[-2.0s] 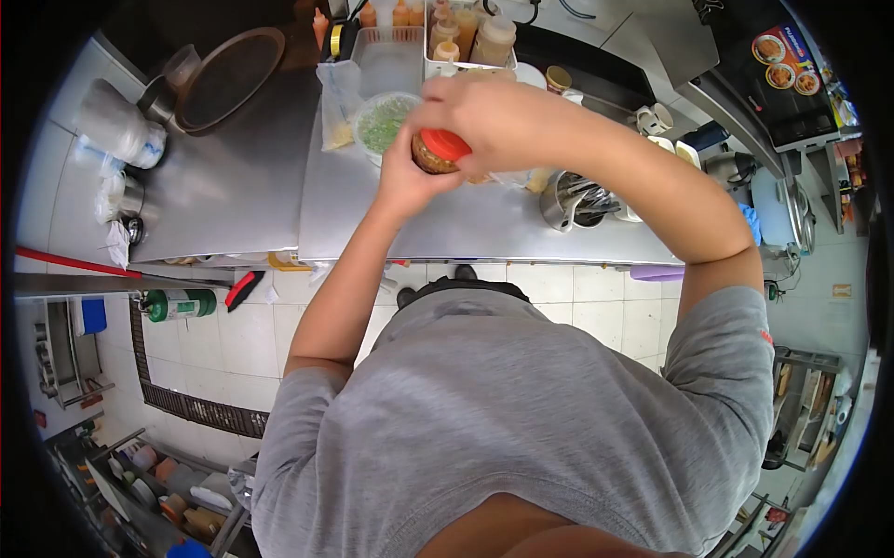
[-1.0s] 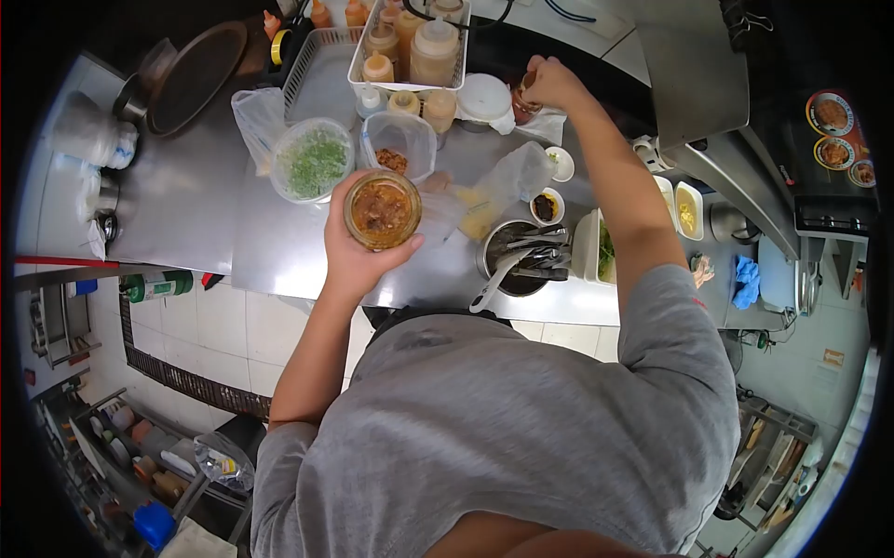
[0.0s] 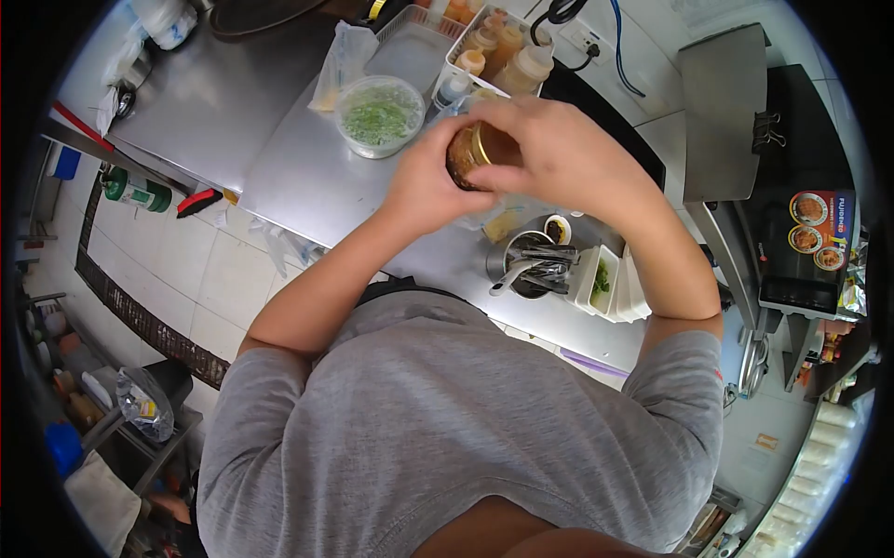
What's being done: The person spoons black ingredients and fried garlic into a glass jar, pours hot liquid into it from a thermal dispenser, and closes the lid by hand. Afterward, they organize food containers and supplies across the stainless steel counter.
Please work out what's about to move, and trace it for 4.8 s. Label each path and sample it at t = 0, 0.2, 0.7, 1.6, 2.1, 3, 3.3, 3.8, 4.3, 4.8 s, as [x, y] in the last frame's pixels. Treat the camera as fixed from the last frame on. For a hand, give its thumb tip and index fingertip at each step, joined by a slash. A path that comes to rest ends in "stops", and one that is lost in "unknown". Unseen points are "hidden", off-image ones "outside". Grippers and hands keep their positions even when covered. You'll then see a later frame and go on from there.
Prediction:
glass jar of fried garlic: [472, 158] [466, 159] [446, 149] [428, 59] [425, 55] [612, 100] [564, 87] stops
red jar lid: hidden [618, 212] [618, 212] [618, 212] [618, 212] [618, 212] [618, 212] [621, 182] [623, 142] [576, 133]
gold jar lid: [497, 148] [490, 148] [474, 134] [447, 29] [449, 16] [614, 97] [563, 85] [570, 88] stops
left hand: [492, 193]/[473, 124] [490, 196]/[475, 124] [421, 198]/[482, 138] [473, 104]/[435, 30] [446, 114]/[466, 43] [407, 216]/[402, 188] stops
right hand: [488, 177]/[478, 120] [479, 182]/[454, 124] [474, 207]/[421, 112] [420, 42]/[441, 2] [440, 54]/outside [596, 106]/[617, 90] [546, 93]/[568, 80] [611, 211]/[618, 211] [609, 144]/[624, 139] [570, 146]/[580, 125]

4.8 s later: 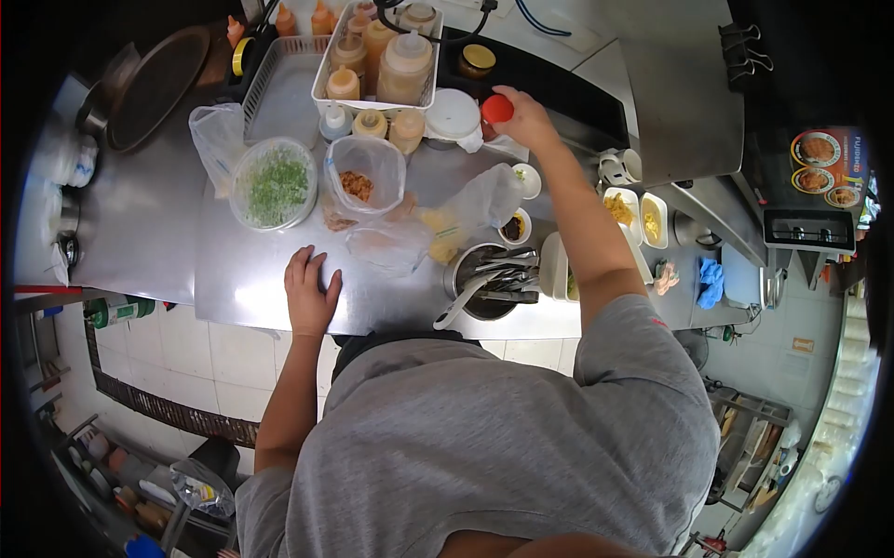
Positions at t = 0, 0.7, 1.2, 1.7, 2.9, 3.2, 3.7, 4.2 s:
red jar lid: [497, 109] [497, 111] [492, 113] [546, 75] [508, 68] stops
jar of red chili sauce: [492, 126] [492, 126] [490, 124] [524, 86] [503, 76] stops
white lidded container: [453, 117] [453, 117] [453, 117] [453, 117] [531, 68] [550, 75] [554, 88] [554, 88]
white paper napkin: [508, 146] [508, 146] [508, 146] [508, 146] [508, 146] [508, 146] [484, 129] [474, 132]
right hand: [496, 126]/[500, 97] [500, 99]/[527, 108] [479, 129]/[489, 93] [525, 91]/[550, 61] [520, 83]/[550, 72] [539, 83]/[562, 72] [494, 136]/[499, 131] [485, 132]/[479, 124]

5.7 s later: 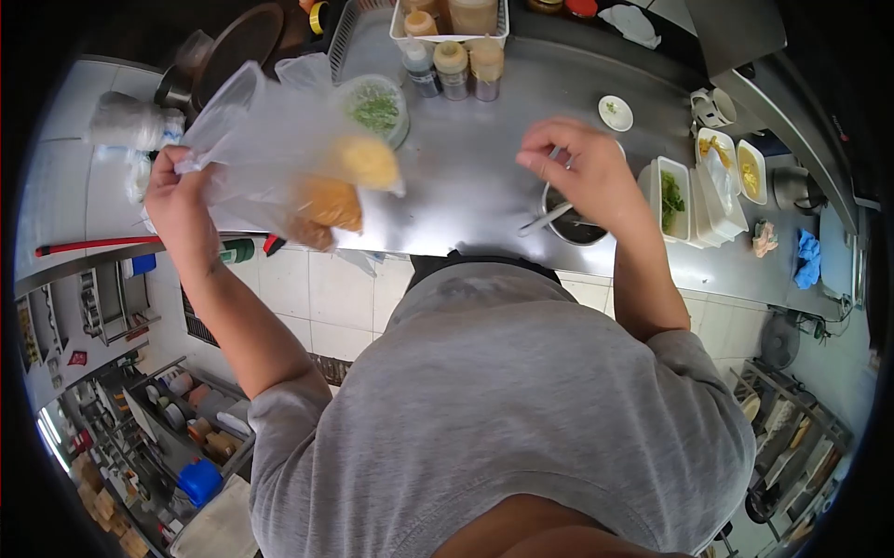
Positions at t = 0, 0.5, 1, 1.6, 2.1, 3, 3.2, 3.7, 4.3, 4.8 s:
white paper napkin: [718, 174] [718, 174] [718, 174] [718, 174] [718, 174] [718, 174] [718, 174] [723, 185] [722, 180] [747, 187]
bunch of clear ingredient bags: [293, 167] [251, 155] stops
clear bag of pale granules: [306, 75] [306, 75] [307, 106] [212, 126] [222, 193] hidden hidden hidden hidden hidden
round tub of chopped scallions: [373, 110] [373, 110] [406, 154] [405, 171] [434, 160] stops
pink and green cloth: [764, 239] [764, 239] [764, 239] [764, 239] [764, 239] [723, 258] [693, 320] [756, 253] stops
stack of white trays: [717, 204] [717, 204] [717, 204] [717, 204] [717, 204] [717, 204] [717, 204] [720, 208] [723, 213] [739, 213]
white tray of greens: [669, 199] [669, 199] [669, 199] [669, 199] [669, 199] [669, 199] [669, 199] [644, 192] [665, 219] [679, 216]
left hand: [209, 155]/[202, 156] [228, 174]/[213, 159] [305, 86]/[298, 70] [208, 122]/[187, 107] [462, 151]/[471, 110] [681, 142]/[680, 121] [684, 160]/[681, 138] [648, 162]/[647, 152] [681, 186]/[680, 188] [700, 140]/[693, 130]
right hand: [527, 161]/[530, 148] [377, 156]/[382, 132] [411, 201]/[425, 192] [407, 228]/[422, 220] [527, 244]/[546, 217] [717, 274]/[720, 264] [687, 329]/[690, 320] [699, 221]/[730, 222] [720, 247]/[748, 235] [766, 255]/[775, 240]

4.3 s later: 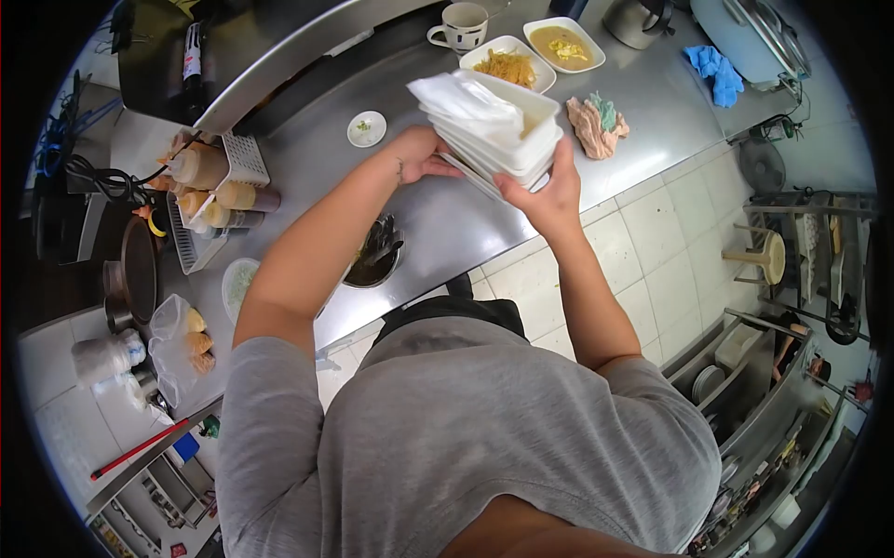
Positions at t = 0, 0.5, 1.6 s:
white paper napkin: [464, 102] [509, 74] [509, 74]
pink and green cloth: [596, 124] [596, 124] [402, 91]
stack of white trays: [500, 130] [527, 108] [527, 108]
white tray of greens: [482, 176] [515, 153] [515, 153]
left hand: [450, 142]/[461, 140] [431, 82]/[429, 77] [353, 189]/[354, 148]
right hand: [496, 178]/[539, 126] [594, 121]/[609, 91] [394, 93]/[409, 74]

